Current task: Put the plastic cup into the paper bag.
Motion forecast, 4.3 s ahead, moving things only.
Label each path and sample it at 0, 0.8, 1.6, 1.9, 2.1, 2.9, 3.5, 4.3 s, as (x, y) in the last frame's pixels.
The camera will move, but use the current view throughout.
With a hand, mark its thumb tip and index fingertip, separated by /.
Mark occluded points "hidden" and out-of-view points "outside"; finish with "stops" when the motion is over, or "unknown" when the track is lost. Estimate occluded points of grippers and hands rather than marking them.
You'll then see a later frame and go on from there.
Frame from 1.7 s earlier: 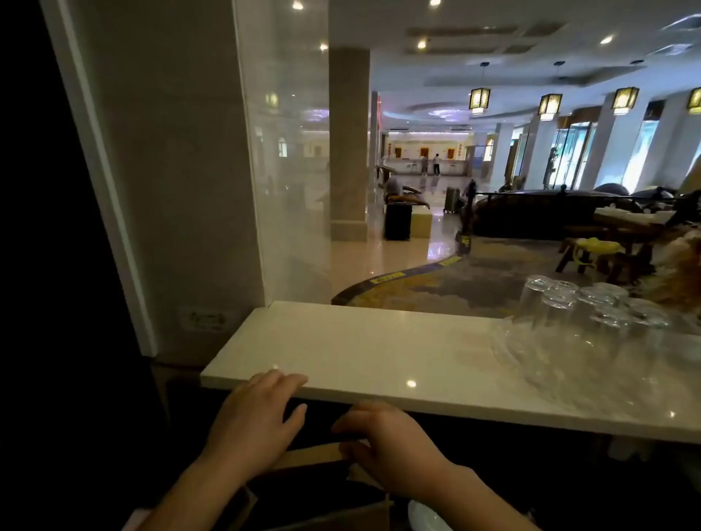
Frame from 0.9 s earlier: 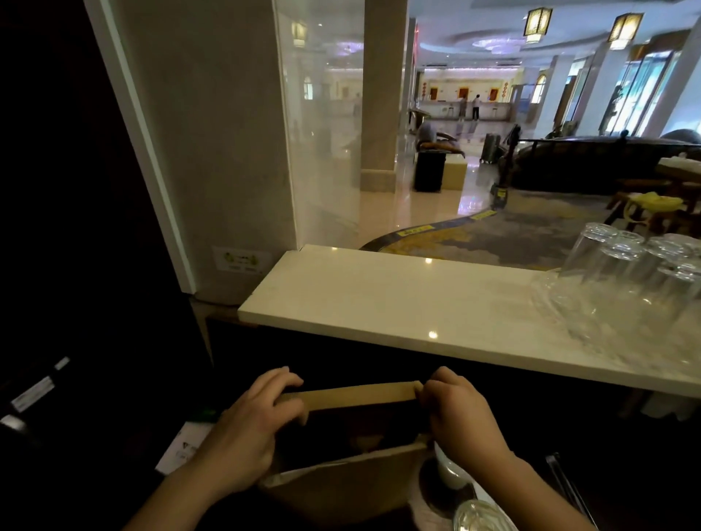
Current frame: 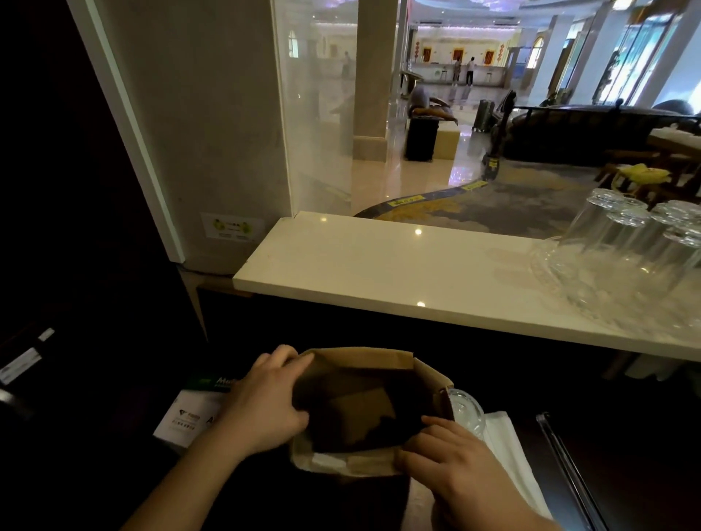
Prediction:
brown paper bag: (367, 414) (376, 422) (370, 425) (365, 421) (340, 423) (357, 415) (359, 415) (376, 413)
plastic cup with amber drink: hidden hidden (477, 470) (474, 393) (385, 406) (320, 431) (338, 419) (338, 419)
plastic cup with whitish lid: (464, 412) (464, 412) (464, 412) (464, 412) (464, 412) (464, 412) (464, 412) (449, 404)
left hand: (309, 413)/(312, 346) (340, 463)/(326, 355) (338, 488)/(322, 357) (339, 484)/(322, 358) (339, 475)/(323, 360) (334, 472)/(313, 351) (339, 469)/(316, 350) (348, 462)/(320, 354)
right hand: (416, 458)/(403, 466) (430, 499)/(414, 461) (453, 498)/(476, 430) (449, 446)/(468, 339) (375, 454)/(372, 351) (320, 450)/(318, 392) (346, 402)/(344, 374) (434, 427)/(447, 375)

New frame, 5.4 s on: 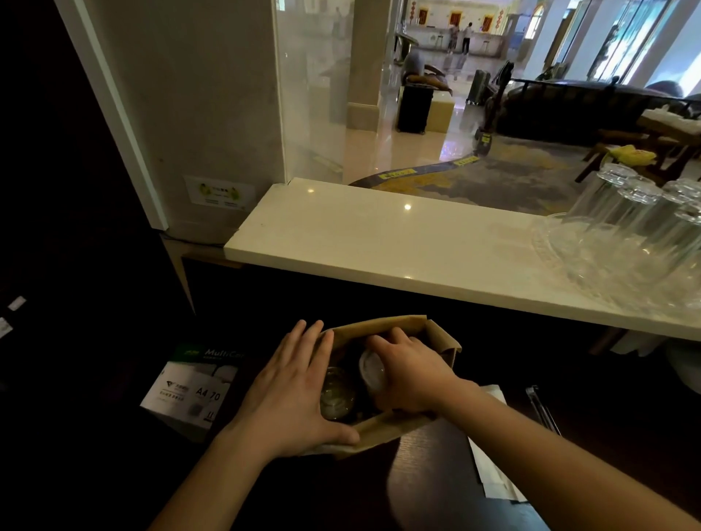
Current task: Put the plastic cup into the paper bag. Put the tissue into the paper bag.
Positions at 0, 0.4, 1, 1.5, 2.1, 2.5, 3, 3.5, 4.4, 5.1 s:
brown paper bag: (378, 389) (381, 386) (384, 389) (383, 390) (381, 388) (382, 393) (383, 395) (384, 394) (378, 418) (379, 396)
plastic cup with whitish lid: (373, 371) (370, 371) (372, 382) (382, 384) (397, 387) (397, 387) (397, 387) (397, 387) hidden hidden
white folded tissue: (495, 465) (495, 465) (495, 465) (495, 465) (495, 465) (495, 465) (506, 445) (512, 416) (421, 384) (351, 400)
left hand: (361, 434)/(328, 323) (370, 415)/(333, 320) (365, 432)/(334, 322) (363, 429)/(329, 321) (369, 423)/(326, 322) (368, 432)/(329, 326) (366, 436)/(328, 329) (368, 433)/(328, 327) (359, 429)/(320, 324) (357, 434)/(319, 325)
right hand: (370, 399)/(363, 339) (372, 378)/(370, 338) (377, 391)/(371, 347) (365, 377)/(362, 350) (489, 379)/(489, 372) (519, 443)/(519, 437) (502, 445)/(516, 439) (516, 418)/(518, 413) (415, 355)/(400, 337) (366, 378)/(359, 370)

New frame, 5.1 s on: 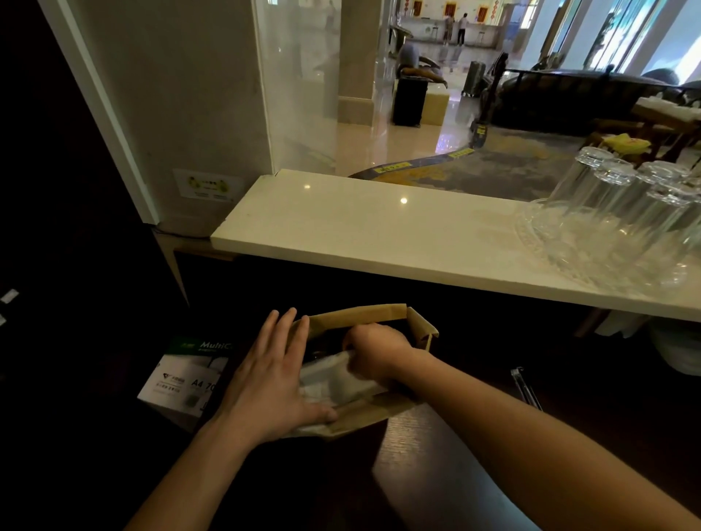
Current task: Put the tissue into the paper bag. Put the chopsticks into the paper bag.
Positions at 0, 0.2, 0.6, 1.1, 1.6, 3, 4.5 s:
white folded tissue: (334, 380) (334, 380) (334, 379) (339, 377) (347, 374) stops
wrapped black chopsticks: (526, 389) (526, 389) (526, 389) (526, 389) (526, 389) (530, 410) (330, 351)
left hand: (338, 410)/(302, 308) (340, 408)/(304, 308) (340, 409)/(304, 308) (346, 398)/(305, 309) (356, 385)/(306, 305) (360, 395)/(311, 314) (329, 405)/(296, 314)
right hand: (351, 360)/(345, 353) (351, 356)/(352, 355) (355, 361)/(353, 352) (354, 362)/(352, 335) (433, 345)/(434, 333) (525, 420)/(531, 424) (364, 353)/(353, 348)

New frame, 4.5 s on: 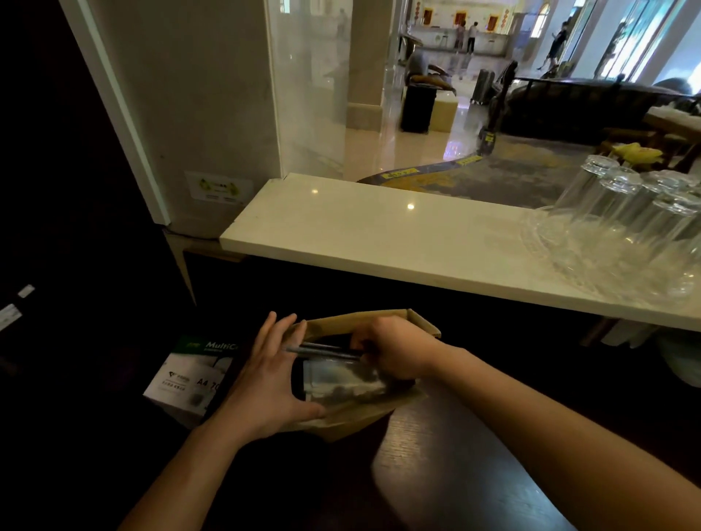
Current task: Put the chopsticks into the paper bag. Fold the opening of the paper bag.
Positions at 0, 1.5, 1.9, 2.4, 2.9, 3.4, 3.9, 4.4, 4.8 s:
brown paper bag: (359, 377) (360, 374) (357, 371) (357, 367) (348, 369) (350, 374) (346, 371) (350, 362) (349, 361)
wrapped black chopsticks: (334, 351) (334, 370) (342, 367) (346, 367) (346, 367) (346, 367) hidden hidden hidden
left hand: (331, 406)/(301, 315) (331, 386)/(306, 310) (332, 377)/(306, 306) (320, 344)/(297, 305) (282, 432)/(262, 390) (285, 397)/(288, 377) (287, 371)/(289, 365) (300, 362)/(262, 317) (299, 349)/(288, 324)
right hand: (368, 355)/(357, 350) (359, 367)/(352, 358) (374, 354)/(361, 350) (440, 404)/(436, 369) (403, 389)/(407, 358) (415, 370)/(406, 365) (401, 347)/(400, 356) (404, 341)/(413, 310) (402, 329)/(398, 314)

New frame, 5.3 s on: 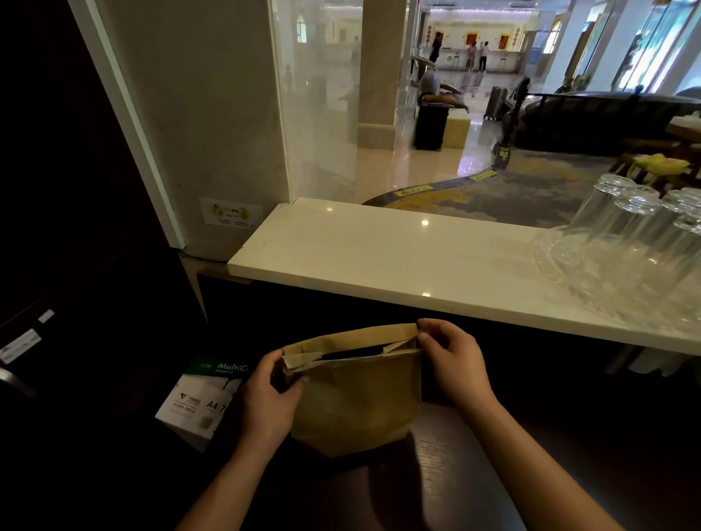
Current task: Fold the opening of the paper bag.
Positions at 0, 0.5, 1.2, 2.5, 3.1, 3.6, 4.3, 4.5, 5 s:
left hand: (306, 378)/(290, 352) (310, 374)/(291, 351) (309, 370)/(297, 348) (298, 365)/(294, 349) (317, 335)/(315, 335) (333, 344)/(331, 322) (329, 348)/(331, 344) (332, 347)/(331, 342) (365, 332)/(364, 334)
right hand: (422, 331)/(419, 316) (403, 332)/(403, 308) (355, 327)/(352, 312) (414, 337)/(410, 331) (407, 331)/(404, 338) (406, 336)/(401, 323) (410, 346)/(406, 324) (406, 333)/(403, 330) (397, 340)/(397, 321)

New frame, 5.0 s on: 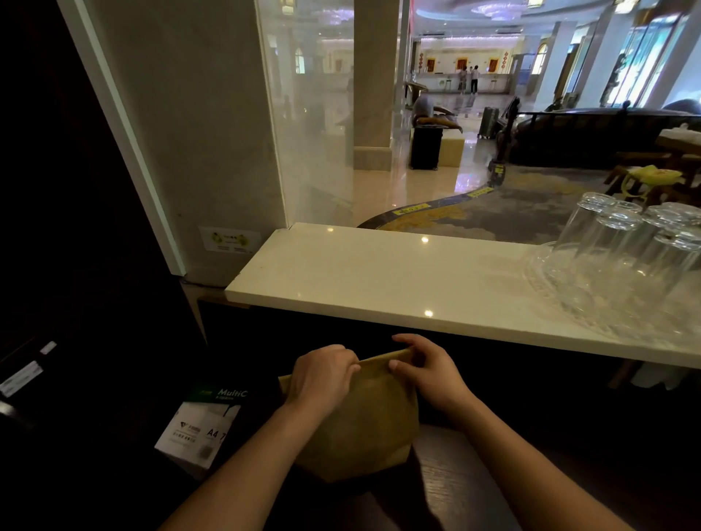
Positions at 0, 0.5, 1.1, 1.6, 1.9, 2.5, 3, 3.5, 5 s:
left hand: (359, 355)/(358, 356) (375, 349)/(374, 348) (314, 366)/(317, 366) (310, 372)/(314, 366) (310, 374)/(315, 371) (301, 372)/(305, 367) (333, 365)/(323, 359) (302, 368)/(315, 362) (306, 357)/(318, 348)
right hand: (391, 361)/(391, 342) (382, 360)/(378, 351) (371, 356)/(369, 354) (333, 363)/(331, 366) (312, 372)/(313, 368) (423, 350)/(419, 351) (337, 364)/(341, 353) (397, 358)/(384, 355) (392, 367)/(384, 361)

